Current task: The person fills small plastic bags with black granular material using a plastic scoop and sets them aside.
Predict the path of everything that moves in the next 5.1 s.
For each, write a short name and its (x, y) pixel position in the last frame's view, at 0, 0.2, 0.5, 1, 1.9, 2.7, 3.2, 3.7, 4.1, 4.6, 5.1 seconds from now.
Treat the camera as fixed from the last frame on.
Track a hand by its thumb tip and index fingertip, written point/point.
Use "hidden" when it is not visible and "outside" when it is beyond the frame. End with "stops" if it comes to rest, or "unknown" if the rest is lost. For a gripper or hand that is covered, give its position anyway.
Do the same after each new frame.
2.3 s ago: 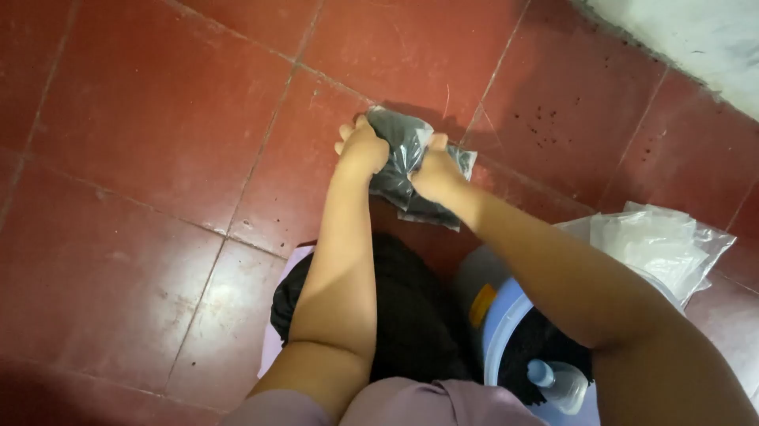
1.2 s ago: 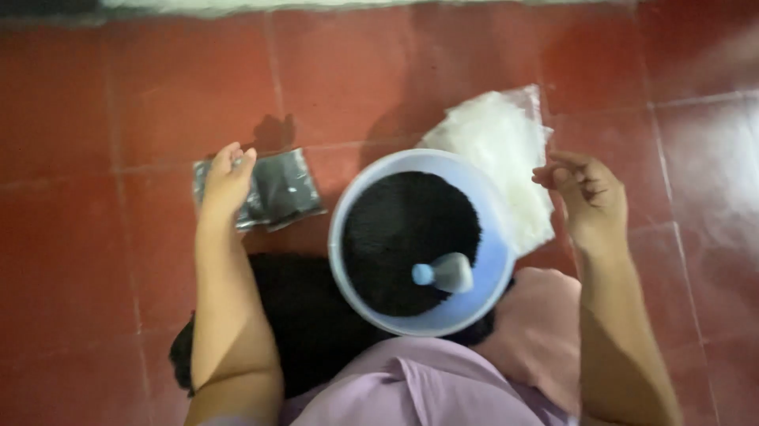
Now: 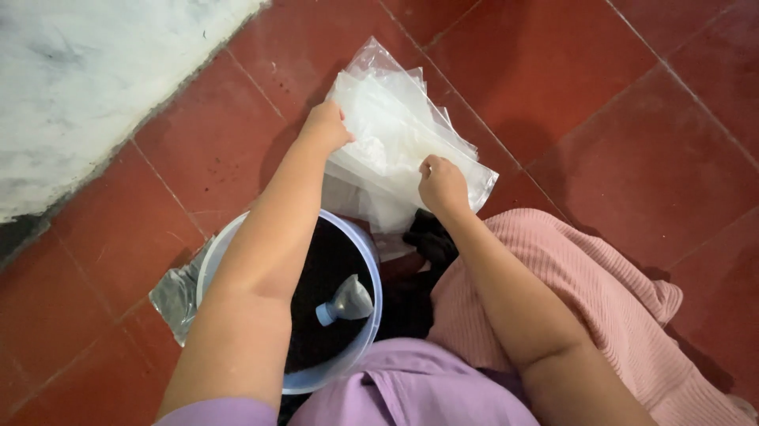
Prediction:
clear plastic bag: (406, 144) (412, 149) (380, 134) (262, 316) (198, 304) (213, 315) (217, 335) (231, 311) (238, 337) (233, 326) (229, 341)
left hand: (354, 140)/(343, 125) (355, 132)/(338, 120) (336, 89)/(341, 84) (277, 360)/(285, 344) (244, 333)/(244, 311) (245, 358)/(240, 327) (238, 344)/(233, 293) (254, 321)/(234, 307) (228, 317)/(236, 297) (265, 346)/(271, 356) (264, 340)/(248, 328)
right hand: (429, 175)/(423, 176) (444, 156)/(441, 156) (418, 154)/(434, 139) (286, 359)/(271, 332) (315, 288)/(302, 271) (297, 307)/(300, 296) (296, 301)/(305, 295) (310, 307)/(296, 287) (306, 303)/(292, 301) (303, 294)/(296, 285) (309, 311)/(282, 303)

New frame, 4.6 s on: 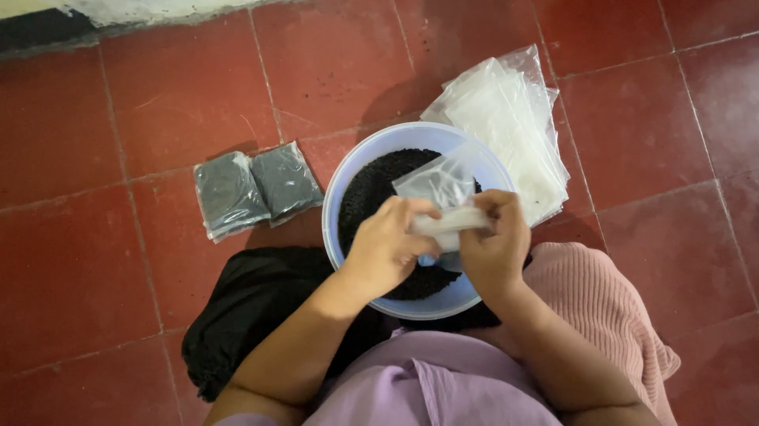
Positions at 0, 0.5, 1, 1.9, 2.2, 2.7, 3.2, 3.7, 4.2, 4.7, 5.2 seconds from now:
clear plastic bag: (445, 204) (437, 215) (414, 196) (380, 162) (377, 162) (380, 163) (400, 179) (400, 182) (407, 191) stops
cut bottle scoop with blue cap: (441, 259) (441, 259) (441, 259) (406, 215) (382, 241) (433, 181) (433, 238) (450, 236) (455, 220) (453, 217) (442, 208)
left hand: (419, 246)/(433, 255) (423, 239)/(434, 217) (399, 203)/(405, 181) (370, 176)/(370, 144) (367, 178)/(368, 143) (398, 191)/(373, 144) (411, 215)/(397, 171) (394, 198)/(391, 166) (396, 210)/(401, 175) stops
right hand: (468, 214)/(478, 201) (466, 232)/(454, 212) (438, 211)/(474, 184) (416, 234)/(415, 210) (398, 255)/(377, 250) (439, 201)/(443, 174) (431, 246)/(432, 232) (464, 217)/(442, 214) (504, 200)/(450, 186) (466, 232)/(457, 183) (454, 222)/(452, 186)

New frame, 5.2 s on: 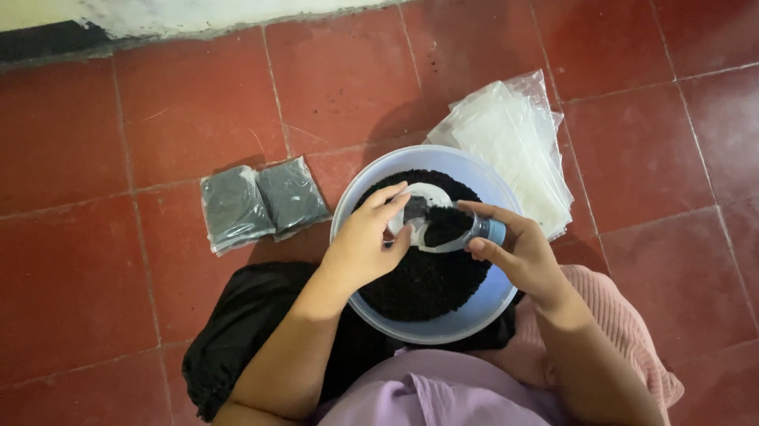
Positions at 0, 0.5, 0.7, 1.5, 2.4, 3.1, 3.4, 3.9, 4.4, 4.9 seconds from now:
cut bottle scoop with blue cap: (457, 228) (453, 230) (454, 229) (455, 231) (453, 228) (452, 231) (464, 225) (443, 248) (437, 274) (480, 253)
right hand: (469, 243)/(466, 206) (465, 240)/(464, 206) (468, 240)/(469, 205) (471, 238)/(469, 206) (468, 233)/(465, 206) (471, 229)/(463, 207) (483, 228)/(472, 198) (450, 272)/(451, 260) (442, 280)/(432, 256) (502, 271)/(474, 220)

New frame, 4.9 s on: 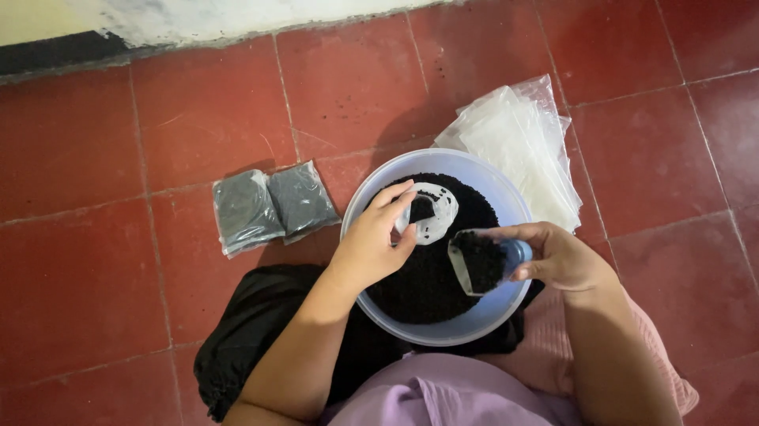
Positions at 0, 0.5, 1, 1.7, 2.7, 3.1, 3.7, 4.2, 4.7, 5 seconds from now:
cut bottle scoop with blue cap: (485, 259) (462, 234) (461, 236) (457, 232) (460, 236) (460, 237) (459, 235) (458, 231) (480, 220) (449, 271)
right hand: (507, 278)/(479, 227) (485, 245)/(476, 214) (488, 237)/(476, 211) (482, 236)/(474, 208) (481, 239)/(477, 209) (485, 235)/(476, 208) (485, 236)/(476, 209) (488, 229)/(475, 207) (491, 242)/(482, 223) (460, 283)/(452, 271)

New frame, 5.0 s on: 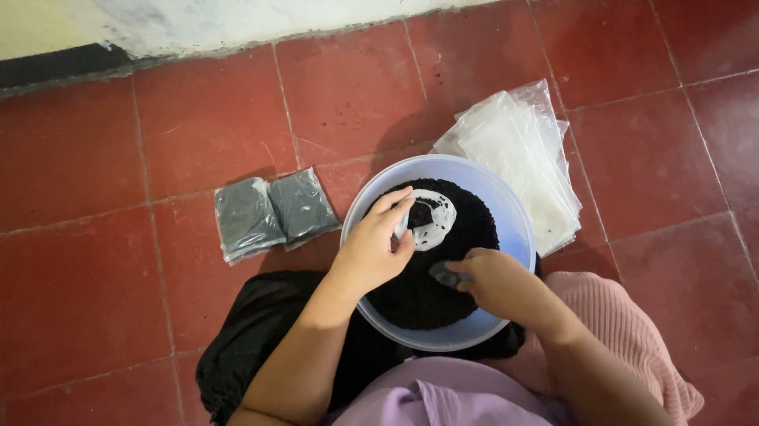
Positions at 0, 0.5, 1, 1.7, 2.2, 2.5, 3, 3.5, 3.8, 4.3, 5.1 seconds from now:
cut bottle scoop with blue cap: (448, 275) (440, 283) (479, 240) (466, 234) (461, 231) (459, 233) (455, 234) (453, 239) (457, 234) stops
right hand: (460, 286)/(451, 274) (453, 272)/(440, 264) (509, 251)/(488, 221) (496, 229)/(474, 209) (490, 231)/(474, 211) (488, 234)/(475, 212) (479, 237)/(470, 210) (482, 233)/(467, 216) (486, 229)/(471, 212) stops

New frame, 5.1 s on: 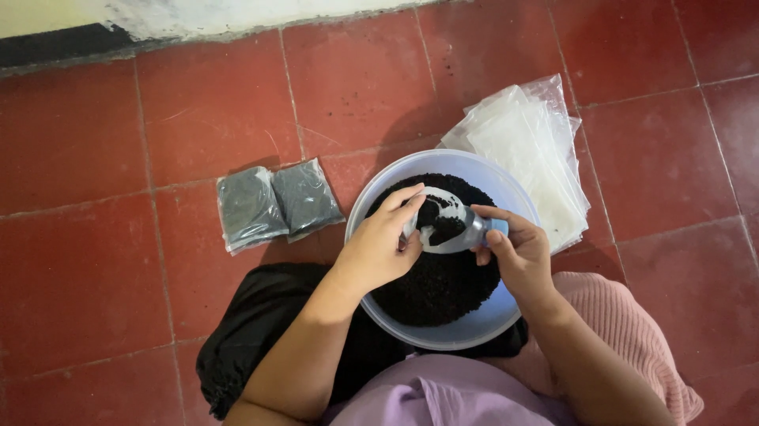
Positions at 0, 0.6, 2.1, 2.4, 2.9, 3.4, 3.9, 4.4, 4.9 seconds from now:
cut bottle scoop with blue cap: (460, 231) (461, 232) (468, 231) (468, 231) (501, 256) (472, 253) (452, 288) (466, 274) (488, 234)
right hand: (491, 230)/(479, 209) (493, 231)/(480, 210) (510, 210)/(479, 208) (508, 207)/(473, 211) (496, 238)/(498, 235) (488, 274)/(481, 260) (454, 297)/(450, 277) (495, 258)/(471, 250) (523, 229)/(498, 210)

